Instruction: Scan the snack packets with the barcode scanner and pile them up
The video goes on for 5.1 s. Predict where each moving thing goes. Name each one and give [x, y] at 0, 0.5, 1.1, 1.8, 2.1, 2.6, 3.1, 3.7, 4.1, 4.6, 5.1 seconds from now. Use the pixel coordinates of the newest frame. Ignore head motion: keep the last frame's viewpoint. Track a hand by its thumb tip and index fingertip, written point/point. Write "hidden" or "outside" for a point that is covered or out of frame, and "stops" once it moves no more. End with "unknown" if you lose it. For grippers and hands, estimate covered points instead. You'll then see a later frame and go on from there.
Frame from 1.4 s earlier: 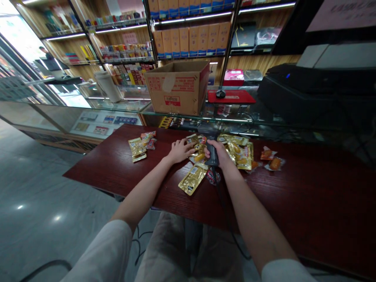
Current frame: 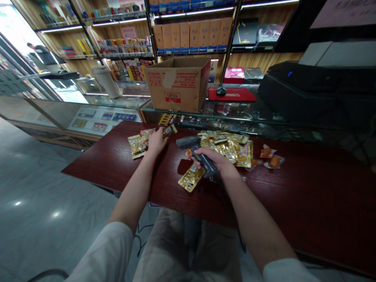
black barcode scanner: [197, 152] [203, 145] [210, 143] [199, 146] [203, 146] [205, 145] [207, 144] [197, 148] [199, 147] [211, 144] [216, 148]
gold foil snack packet: [170, 131] [145, 136] [145, 136] [145, 136] hidden hidden hidden hidden hidden hidden hidden
large gold foil snack packet: [192, 177] [191, 153] [183, 143] [167, 137] [160, 135] [145, 136] [145, 136] [145, 136] [145, 136] hidden hidden
small yellow snack in clear wrapper: hidden hidden hidden [185, 145] [185, 145] [185, 145] [179, 137] [177, 137] [172, 135] [162, 139] [154, 144]
left hand: [166, 138]/[165, 130] [174, 136]/[173, 131] [177, 147]/[173, 142] unknown
right hand: [193, 152]/[189, 151] [196, 142]/[197, 142] [205, 138]/[202, 139] [193, 146]/[193, 143] [197, 144]/[196, 141] [199, 143]/[198, 141] [201, 142]/[200, 141] [190, 148]/[191, 144] [193, 146]/[193, 143] [204, 141]/[203, 140] [208, 140]/[209, 139]

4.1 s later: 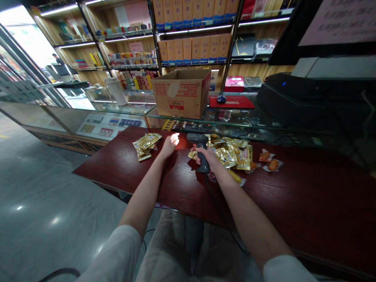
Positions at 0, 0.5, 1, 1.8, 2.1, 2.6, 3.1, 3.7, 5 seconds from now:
black barcode scanner: [200, 150] [211, 148] [217, 151] [200, 150] [205, 147] [225, 148] [218, 148] [203, 149] [221, 145]
small yellow snack in clear wrapper: [175, 139] [167, 143] [158, 147] stops
gold foil snack packet: [193, 154] [193, 154] [197, 149] [182, 141] [168, 137] [163, 136] stops
gold foil snack packet: hidden hidden hidden hidden [193, 145] [193, 145] [188, 142] [182, 140] [165, 142]
left hand: [178, 141]/[179, 135] [167, 140]/[163, 133] [196, 154]/[191, 148] [182, 147]/[180, 142] [167, 140]/[165, 133] [182, 142]/[178, 137] [184, 147]/[184, 143] [181, 147]/[181, 142] [203, 155]/[197, 149]
right hand: [195, 149]/[195, 146] [205, 144]/[204, 144] [209, 143]/[210, 143] [193, 149]/[194, 147] [198, 146]/[199, 145] [218, 144]/[219, 143] [212, 144]/[212, 144] [197, 147]/[197, 145] [215, 141]/[215, 139]

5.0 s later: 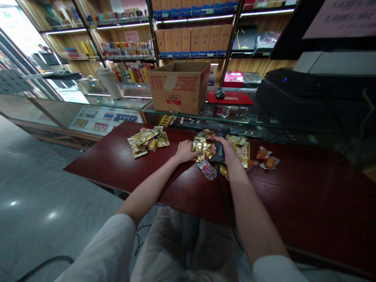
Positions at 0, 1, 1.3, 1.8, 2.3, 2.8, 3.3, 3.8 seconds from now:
black barcode scanner: [219, 143] [202, 147] [208, 146] [227, 149] [219, 146] [206, 147] [201, 146] [203, 146]
gold snack packet with orange window: [199, 149] [178, 141] [179, 140] hidden hidden hidden hidden hidden
gold snack packet with orange window: hidden [197, 152] [197, 152] [197, 152] [183, 145] [179, 140] [178, 138] [171, 135]
left hand: [201, 152]/[194, 146] [176, 146]/[179, 138] [180, 145]/[182, 136] [185, 142]/[182, 137] [182, 149]/[179, 139] [169, 139]/[176, 138] [172, 141]/[175, 137] [169, 140]/[167, 133]
right hand: [214, 138]/[214, 136] [194, 146]/[196, 146] [201, 143]/[202, 141] [219, 144]/[220, 143] [211, 145]/[213, 142] [200, 144]/[199, 142] [194, 147]/[195, 144] [196, 145]/[197, 143]

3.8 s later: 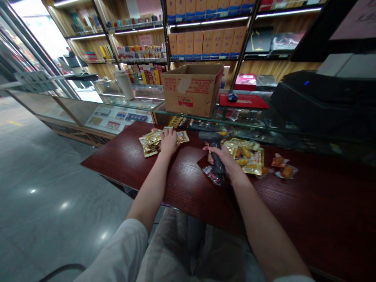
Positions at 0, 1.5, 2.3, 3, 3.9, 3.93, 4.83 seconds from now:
black barcode scanner: [214, 150] [227, 150] [216, 151] [231, 150] [231, 151] [231, 151] [214, 151]
gold snack packet with orange window: [182, 137] [173, 140] hidden hidden hidden hidden hidden
gold foil snack packet: hidden [197, 141] [187, 139] [163, 133] hidden hidden hidden
small orange snack in clear wrapper: hidden [207, 149] [207, 149] [207, 149] [206, 147] [206, 147] [190, 142]
left hand: [179, 142]/[177, 134] [200, 146]/[193, 138] [186, 140]/[189, 136] [171, 134]/[171, 126] [203, 150]/[206, 147] [202, 149]/[205, 146] [192, 144]/[194, 142]
right hand: [208, 148]/[208, 146] [222, 146]/[220, 145] [211, 151]/[211, 150] [226, 144]/[226, 144] [225, 146]/[225, 146] [225, 146]/[224, 146] [208, 151]/[208, 148]

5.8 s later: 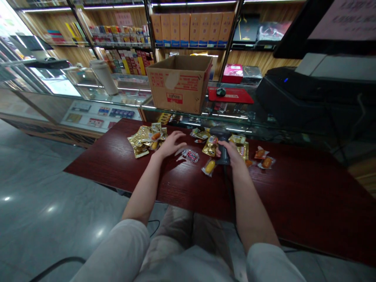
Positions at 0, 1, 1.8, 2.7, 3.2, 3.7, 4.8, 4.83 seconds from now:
black barcode scanner: [222, 146] [212, 147] [203, 149] [222, 146] [224, 145] [202, 149] [228, 150] [228, 149]
clear snack packet with red print: [190, 156] [173, 131] [175, 132] [155, 132] [155, 132] hidden hidden hidden
gold foil snack packet: [200, 134] [200, 134] hidden [201, 135] [196, 132] [172, 133] stops
left hand: [183, 145]/[185, 138] [174, 135]/[170, 130] [174, 133]/[173, 131] [204, 136]/[196, 132] [193, 135]/[190, 133] [171, 139]/[166, 134] [192, 146]/[196, 137] [196, 149]/[200, 139]
right hand: [216, 142]/[217, 142] [206, 145]/[205, 142] [197, 150]/[197, 146] [217, 142]/[218, 142] [220, 141]/[219, 142] [197, 150]/[196, 147] [223, 148]/[222, 144] [222, 148]/[222, 144]

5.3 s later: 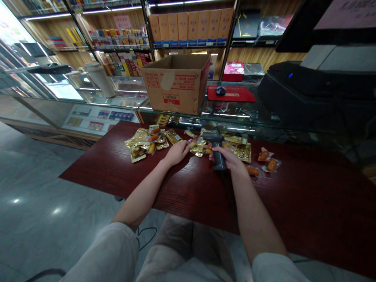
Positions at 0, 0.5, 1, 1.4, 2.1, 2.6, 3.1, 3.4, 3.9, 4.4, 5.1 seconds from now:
black barcode scanner: [216, 150] [208, 152] [207, 152] [203, 154] [205, 152] [213, 151] [225, 149] [227, 149] [221, 149] [208, 152] [212, 150]
yellow snack in clear wrapper with green label: [192, 145] [172, 138] [170, 137] [171, 139] [172, 138] [169, 137] [167, 141] stops
gold foil snack packet: [200, 146] [200, 146] [200, 146] [200, 146] [200, 146] [200, 146] [200, 146] [200, 146] [196, 140] [183, 144] [158, 131]
left hand: [190, 147]/[191, 147] [173, 139]/[173, 141] [168, 136]/[169, 134] [171, 136]/[169, 137] [168, 137]/[168, 135] [181, 145]/[181, 143] [180, 142]/[179, 140] [197, 152]/[192, 148] [185, 147]/[184, 144] [173, 140]/[171, 136] [154, 136]/[150, 127]
right hand: [211, 149]/[211, 146] [203, 152]/[202, 148] [202, 152]/[202, 150] [197, 154]/[197, 151] [200, 152]/[199, 150] [207, 149]/[207, 146] [219, 145]/[219, 142] [221, 144]/[221, 143] [215, 146]/[215, 143] [201, 152]/[203, 148] [206, 149]/[206, 145]

